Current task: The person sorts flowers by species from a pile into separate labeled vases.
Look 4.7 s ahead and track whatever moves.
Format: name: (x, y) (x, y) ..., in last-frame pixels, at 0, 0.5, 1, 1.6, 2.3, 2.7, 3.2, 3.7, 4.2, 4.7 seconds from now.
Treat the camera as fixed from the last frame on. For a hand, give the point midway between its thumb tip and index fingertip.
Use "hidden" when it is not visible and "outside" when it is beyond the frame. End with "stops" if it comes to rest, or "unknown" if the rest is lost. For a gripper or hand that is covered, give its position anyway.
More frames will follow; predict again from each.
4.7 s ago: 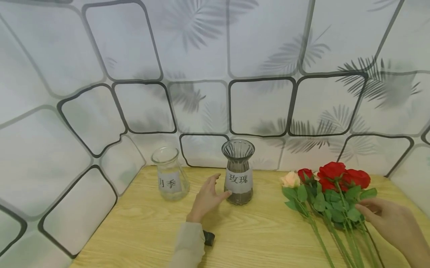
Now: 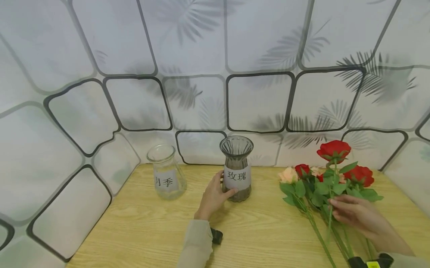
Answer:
red rose with leafy stem: (334, 179) (329, 173) (324, 172) (320, 168) (322, 161) (320, 156) (321, 147) (320, 140) (313, 140) (306, 132)
right hand: (332, 201) (324, 195) (313, 191) (303, 185) (294, 172) (290, 168) (289, 155) (285, 142) (276, 142) (264, 141)

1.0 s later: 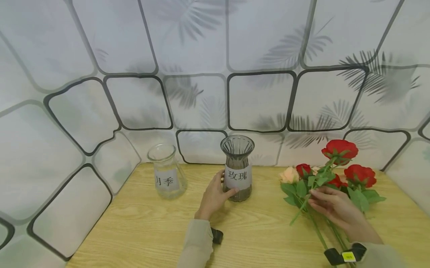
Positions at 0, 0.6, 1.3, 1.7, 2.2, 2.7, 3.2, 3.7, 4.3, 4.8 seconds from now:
red rose with leafy stem: (325, 172) (321, 168) (323, 161) (321, 156) (323, 147) (322, 140) (315, 140) (308, 132) (295, 119) (281, 116)
right hand: (314, 191) (305, 185) (295, 172) (292, 167) (290, 155) (286, 142) (277, 141) (265, 141) (258, 139) (253, 143)

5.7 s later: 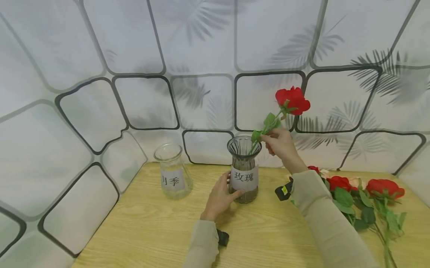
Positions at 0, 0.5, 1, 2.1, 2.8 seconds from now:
red rose with leafy stem: (275, 121) (254, 137) (250, 141) stops
right hand: (260, 137) (262, 141) (272, 150) (300, 168) (325, 178)

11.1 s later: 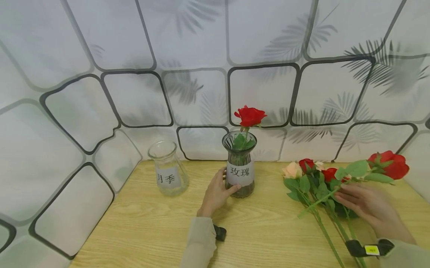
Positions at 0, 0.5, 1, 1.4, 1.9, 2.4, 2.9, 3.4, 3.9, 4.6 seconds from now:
red rose with leafy stem: (353, 174) (338, 167) (332, 158) (325, 153) (323, 146) (324, 139) (322, 134) (320, 124) (310, 121) (308, 113)

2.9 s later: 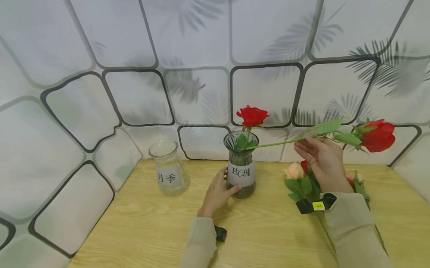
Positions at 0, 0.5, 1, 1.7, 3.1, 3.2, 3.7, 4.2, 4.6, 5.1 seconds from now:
red rose with leafy stem: (325, 135) (324, 125) (314, 122) (311, 113) (271, 112) (267, 111) (269, 112) (261, 120) (257, 122) (257, 122)
right hand: (307, 136) (298, 131) (287, 129) (283, 126) (253, 134) (252, 135) (257, 128) (252, 134) (258, 135) (280, 150)

